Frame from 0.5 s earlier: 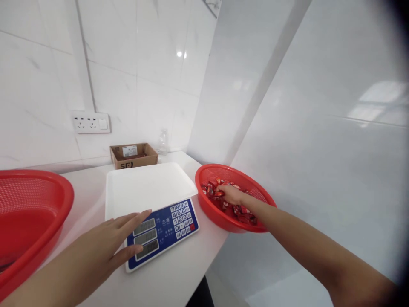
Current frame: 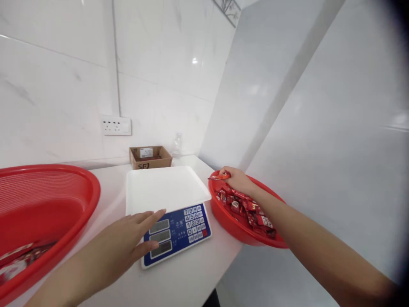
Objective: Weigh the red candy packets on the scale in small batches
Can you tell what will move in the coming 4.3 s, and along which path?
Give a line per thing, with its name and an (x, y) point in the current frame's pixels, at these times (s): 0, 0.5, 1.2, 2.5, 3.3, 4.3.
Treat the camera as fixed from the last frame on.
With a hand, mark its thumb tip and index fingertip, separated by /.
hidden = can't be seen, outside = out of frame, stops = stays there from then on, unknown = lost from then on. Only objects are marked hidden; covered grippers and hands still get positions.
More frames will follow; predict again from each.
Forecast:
bunch of red and orange candy packets: (219, 177) (167, 200) (164, 200) (164, 205) (158, 206) (175, 201)
left hand: (155, 239)/(164, 211) (151, 236)/(161, 207) (147, 233)/(154, 204) (145, 230)/(152, 207) stops
right hand: (226, 180)/(220, 179) (182, 193)/(173, 194) (175, 200)/(168, 192) (163, 216)/(166, 207) (163, 206)/(152, 207) (186, 181)/(183, 185)

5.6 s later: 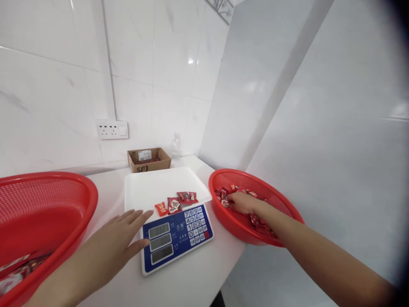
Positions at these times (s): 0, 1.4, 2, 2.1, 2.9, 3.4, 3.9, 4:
bunch of red and orange candy packets: (176, 204) (176, 204) (176, 204) (176, 204) (176, 204) (176, 204) (164, 208) (165, 208)
right hand: (230, 199)/(229, 201) (192, 192)/(183, 189) (192, 195)/(183, 189) (191, 196)/(183, 187) (192, 196)/(185, 188) (192, 195)/(185, 189) (156, 218)/(156, 199) (159, 212)/(156, 205)

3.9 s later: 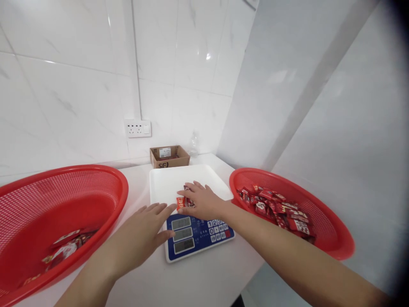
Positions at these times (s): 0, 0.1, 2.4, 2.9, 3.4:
bunch of red and orange candy packets: (186, 202) (186, 202) (199, 200) stops
red plastic basket: (58, 226) (58, 226) hidden hidden (123, 216)
right hand: (179, 210)/(178, 193) (182, 205)/(178, 199) (213, 270)/(210, 280) (212, 270)/(209, 278) (210, 269)/(207, 279)

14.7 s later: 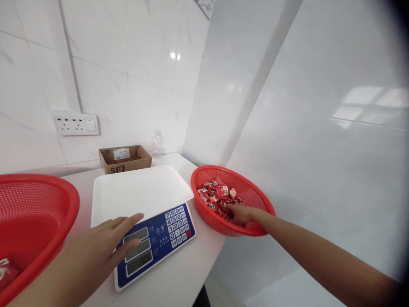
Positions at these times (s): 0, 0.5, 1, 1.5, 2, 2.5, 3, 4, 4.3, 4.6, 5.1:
bunch of red candy packets: hidden (233, 207) (235, 182) (226, 168) (158, 191) (158, 198) (159, 199) (160, 199) (152, 201) (150, 202) (138, 210)
left hand: (137, 235)/(140, 215) (137, 234)/(140, 214) (135, 236)/(140, 215) (132, 235)/(140, 215) (128, 240)/(139, 217) (125, 239)/(136, 213) (124, 238)/(136, 212) (124, 238)/(136, 213) stops
right hand: (235, 227)/(222, 212) (238, 215)/(230, 212) (233, 193)/(229, 187) (220, 178)/(218, 172) (159, 201)/(158, 194) (158, 191)/(161, 192) (168, 189)/(165, 188) (158, 190)/(152, 182) (163, 198)/(147, 194) (159, 198)/(147, 198) (144, 211)/(140, 206)

